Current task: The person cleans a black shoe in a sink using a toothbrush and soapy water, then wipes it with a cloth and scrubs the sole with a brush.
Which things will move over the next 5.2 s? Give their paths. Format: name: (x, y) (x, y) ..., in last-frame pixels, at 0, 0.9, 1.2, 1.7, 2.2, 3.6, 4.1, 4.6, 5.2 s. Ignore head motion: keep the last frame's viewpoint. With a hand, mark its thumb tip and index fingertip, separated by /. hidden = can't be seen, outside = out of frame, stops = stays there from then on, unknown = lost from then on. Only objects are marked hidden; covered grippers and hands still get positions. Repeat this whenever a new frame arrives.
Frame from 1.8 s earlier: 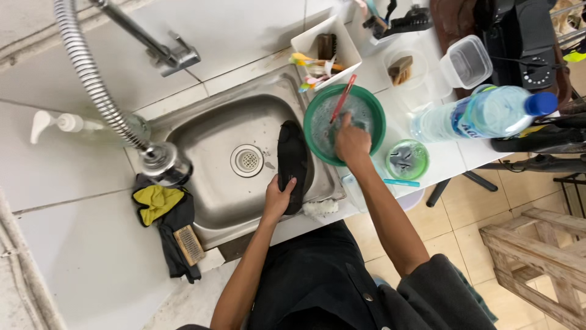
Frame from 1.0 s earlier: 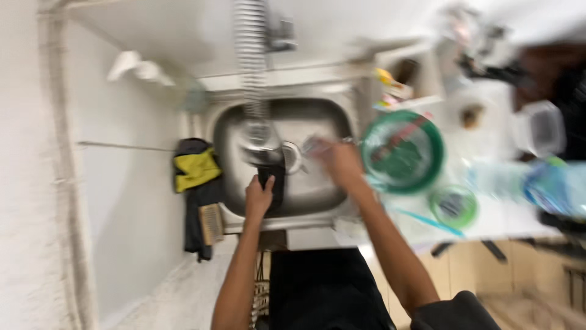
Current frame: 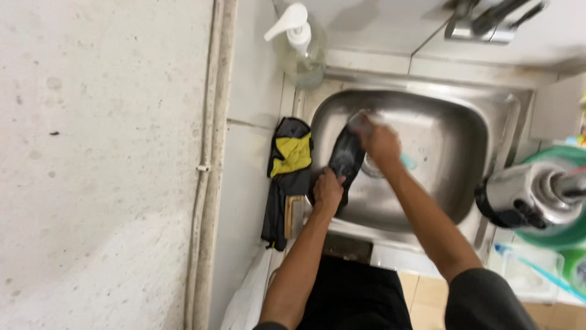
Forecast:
scrub brush with light blue handle: (383, 141) (386, 144) (391, 141) (373, 176) (380, 145) (375, 156) (371, 161) (393, 137) (390, 156)
right hand: (355, 131)/(362, 121) (366, 132)/(370, 118) (364, 130)/(368, 117) (346, 177)/(345, 167) (352, 130)/(362, 121) (352, 155)/(355, 151) (354, 158)/(358, 160) (363, 129)/(373, 119) (363, 154)/(364, 146)

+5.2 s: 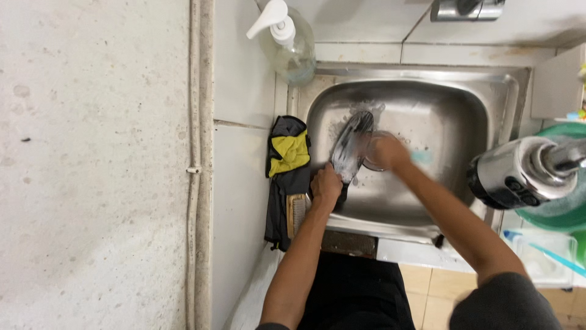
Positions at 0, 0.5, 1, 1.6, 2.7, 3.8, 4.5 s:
scrub brush with light blue handle: (392, 151) (393, 151) (394, 149) (372, 163) (387, 134) (382, 166) (387, 175)
right hand: (364, 151)/(365, 143) (366, 149)/(373, 137) (370, 155)/(370, 140) (339, 159)/(350, 162) (361, 122)/(370, 110) (350, 165)/(352, 158) (355, 178)/(352, 166)

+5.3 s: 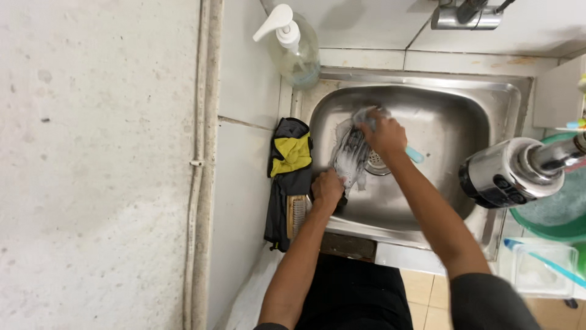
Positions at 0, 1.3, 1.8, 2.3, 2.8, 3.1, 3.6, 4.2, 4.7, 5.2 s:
black shoe insole: (349, 159) (350, 157) (348, 154) (351, 159) (348, 158) (348, 159) (354, 161) (337, 169) (308, 158) (307, 153)
scrub brush with light blue handle: (388, 137) (399, 153) (376, 161) (394, 144) (381, 159) (386, 140) (390, 155) (451, 121) (448, 167) (413, 190)
left hand: (342, 180)/(334, 178) (344, 178)/(332, 169) (344, 178)/(334, 171) (344, 176)/(332, 173) (344, 174)/(328, 164) (343, 174)/(329, 165) (339, 188)/(328, 170) (334, 171)/(330, 164) (307, 161)/(291, 146) (308, 156)/(289, 137)
right hand: (358, 127)/(366, 118) (375, 154)/(376, 148) (355, 159)/(356, 154) (376, 144)/(379, 138) (356, 155)/(361, 147) (363, 136)/(371, 126) (365, 174)/(391, 132) (425, 96)/(437, 74) (407, 160)/(448, 98) (418, 144)/(401, 170)

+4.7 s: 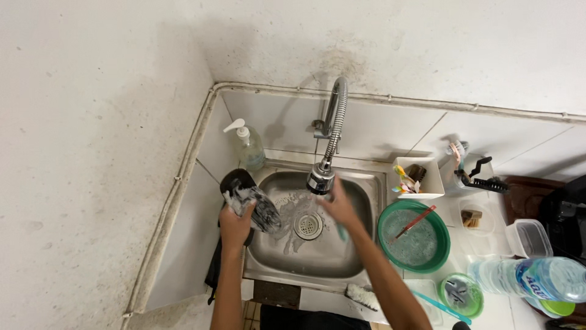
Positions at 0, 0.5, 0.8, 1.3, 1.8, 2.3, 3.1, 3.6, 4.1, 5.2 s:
black shoe insole: (251, 202) (251, 198) (248, 196) (252, 195) (285, 213) (344, 231) (287, 249) (281, 240) (284, 241) (290, 231)
scrub brush with light blue handle: (337, 213) (310, 216) (319, 214) (345, 166) (319, 235) (427, 268) (354, 230) (300, 240) stops
left hand: (249, 202)/(241, 194) (250, 198)/(240, 187) (251, 195)/(243, 186) (252, 199)/(244, 191) (288, 205)/(270, 197) (350, 236)/(339, 221) (290, 230)/(281, 227) (279, 244)/(272, 245) (279, 247)/(274, 250) (285, 247)/(277, 250)
right hand: (313, 207)/(332, 173) (309, 187)/(302, 203) (320, 197)/(306, 219) (345, 133)/(338, 135) (309, 236)/(318, 231) (420, 251)/(425, 243) (334, 214)/(340, 205) (280, 237)/(281, 236) (282, 235)/(284, 233) (283, 240)/(281, 232)

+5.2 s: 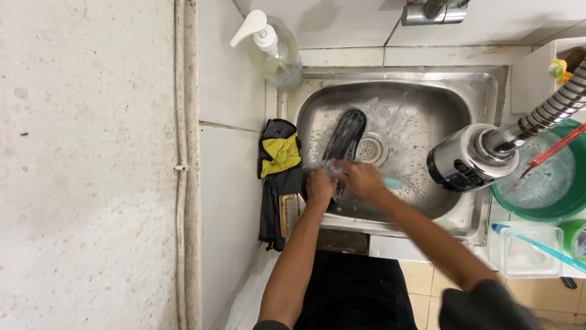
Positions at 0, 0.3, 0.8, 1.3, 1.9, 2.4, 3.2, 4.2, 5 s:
black shoe insole: (342, 154) (342, 156) (344, 156) (343, 158) (342, 160) (340, 152) (344, 152) (344, 153) (370, 164)
scrub brush with light blue handle: (362, 175) (377, 159) (380, 153) (376, 153) (383, 134) (360, 165) (390, 147) (378, 148) (427, 184)
left hand: (338, 174)/(328, 176) (337, 174)/(328, 178) (339, 179)/(331, 182) (338, 174)/(330, 183) (338, 181)/(328, 177) (341, 177)/(327, 171) (340, 174)/(328, 172) (338, 173)/(328, 173) (337, 148)/(339, 146)
right hand: (338, 175)/(335, 166) (353, 153)/(360, 147) (353, 139)/(362, 135) (351, 139)/(367, 126) (355, 122)/(361, 115) (333, 160)/(335, 152) (363, 148)/(369, 140) (358, 151)/(363, 147) (398, 138)/(412, 131)

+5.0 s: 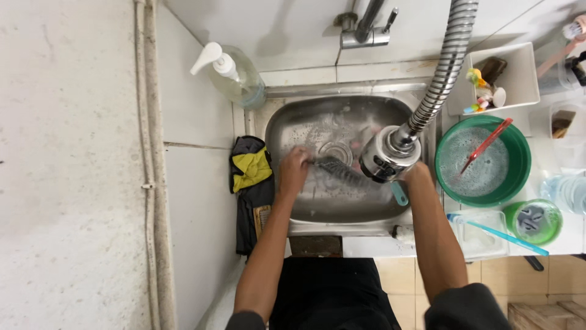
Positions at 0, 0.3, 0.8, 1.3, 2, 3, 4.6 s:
black shoe insole: (341, 171) (319, 166) (307, 166) (311, 163) (309, 158) (316, 156) (308, 162)
scrub brush with light blue handle: (393, 185) (340, 181) (340, 154) (337, 164) (327, 171) (329, 165) (351, 183)
left hand: (308, 160)/(311, 158) (303, 139)/(301, 144) (306, 183)/(285, 172) (307, 182)/(285, 171) (307, 178)/(291, 172) (308, 162)/(302, 162) (288, 170)/(308, 173)
right hand: (363, 146)/(375, 139) (322, 158)/(347, 154) (323, 152)/(324, 149) (320, 164)/(322, 160) (311, 170)/(314, 168) (316, 162)/(321, 157) (322, 194)/(320, 178)

